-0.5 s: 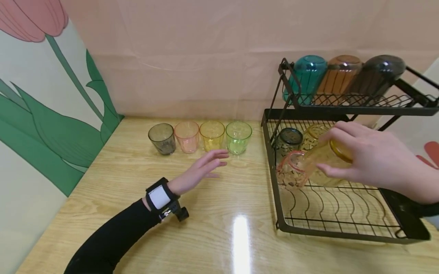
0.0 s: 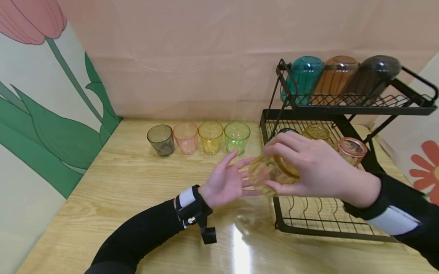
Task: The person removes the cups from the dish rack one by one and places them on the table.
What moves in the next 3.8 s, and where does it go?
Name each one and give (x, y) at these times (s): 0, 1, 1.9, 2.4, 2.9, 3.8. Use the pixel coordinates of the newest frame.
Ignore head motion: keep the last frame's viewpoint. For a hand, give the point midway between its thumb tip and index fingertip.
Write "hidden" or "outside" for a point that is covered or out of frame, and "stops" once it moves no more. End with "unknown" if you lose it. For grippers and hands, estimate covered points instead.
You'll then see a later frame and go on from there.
yellow translucent cup: (273, 173) (244, 186) (181, 178) (167, 174) (164, 171) (161, 164)
left hand: (259, 155) (253, 171) (197, 162) (191, 166) (187, 165) (185, 159)
right hand: (277, 170) (254, 188) (291, 166) (298, 164) (304, 163) (304, 165)

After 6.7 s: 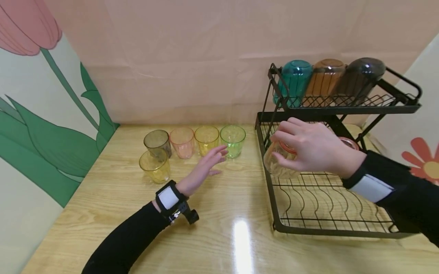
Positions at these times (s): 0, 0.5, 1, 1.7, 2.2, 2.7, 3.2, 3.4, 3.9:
pink translucent cup: (281, 158) (259, 166) (254, 169) (241, 166) (214, 172) (193, 163) (191, 162) (190, 162) (187, 163)
left hand: (236, 150) (258, 148) (265, 151) (245, 155) (222, 156) (215, 157) (214, 157) (212, 158) (210, 159)
right hand: (286, 150) (263, 157) (259, 162) (260, 163) (280, 167) (292, 166) (293, 166) (295, 166) (316, 152)

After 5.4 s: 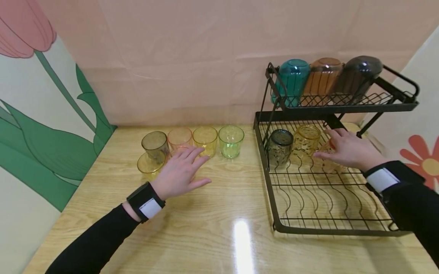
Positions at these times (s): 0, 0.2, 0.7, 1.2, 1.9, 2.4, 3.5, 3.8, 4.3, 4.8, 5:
pink translucent cup: (333, 153) (333, 153) (335, 150) (347, 142) (309, 152) (271, 157) (250, 164) (241, 166) (230, 172) (218, 166) (215, 165)
left hand: (221, 169) (222, 170) (223, 172) (223, 173) (237, 162) (246, 144) (259, 149) (245, 151) (246, 158) (241, 165) (239, 163)
right hand: (332, 141) (334, 148) (338, 145) (351, 134) (311, 149) (274, 151) (251, 163) (265, 157) (285, 159) (298, 161) (298, 162)

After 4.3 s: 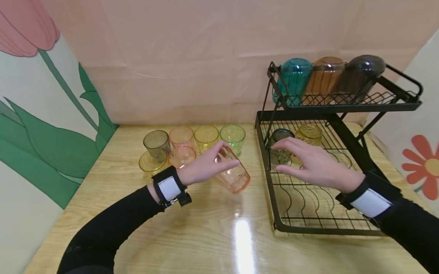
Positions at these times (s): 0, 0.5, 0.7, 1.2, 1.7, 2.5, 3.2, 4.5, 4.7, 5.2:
pink translucent cup: (231, 171) (219, 165) (216, 165) (215, 165) (213, 164) (207, 158) stops
yellow translucent cup: (309, 135) (309, 135) (309, 135) (309, 135) (309, 135) (309, 135) (309, 135) (302, 139) (302, 137) (299, 146)
left hand: (247, 157) (242, 164) (240, 162) (237, 162) (236, 160) (240, 167) (238, 173) (243, 180) (244, 181) (255, 174)
right hand: (287, 159) (299, 160) (300, 162) (300, 163) (302, 165) (310, 141) (305, 136) (311, 133) (312, 131) (309, 139)

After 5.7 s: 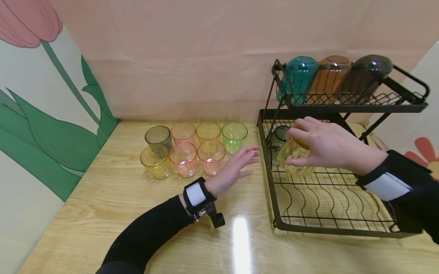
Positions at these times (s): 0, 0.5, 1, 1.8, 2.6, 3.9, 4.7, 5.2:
yellow translucent cup: (297, 156) (273, 165) (264, 173) (257, 155) (246, 154) (241, 159) (237, 155) (237, 155)
left hand: (269, 150) (272, 143) (278, 151) (259, 136) (272, 155) (266, 161) (251, 165) (242, 171)
right hand: (298, 151) (276, 163) (269, 171) (293, 147) (300, 156) (302, 159) (293, 136) (286, 125)

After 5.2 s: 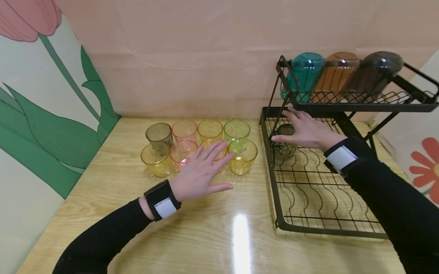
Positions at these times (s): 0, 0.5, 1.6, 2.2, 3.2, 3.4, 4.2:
dark grey translucent cup: (284, 142) (283, 142) (293, 144) (297, 140) (269, 167) (258, 170) (246, 178)
left hand: (245, 170) (246, 171) (246, 172) (247, 173) (257, 154) (264, 152) (254, 163)
right hand: (291, 124) (285, 131) (299, 129) (301, 127) (271, 152) (262, 158) (250, 177)

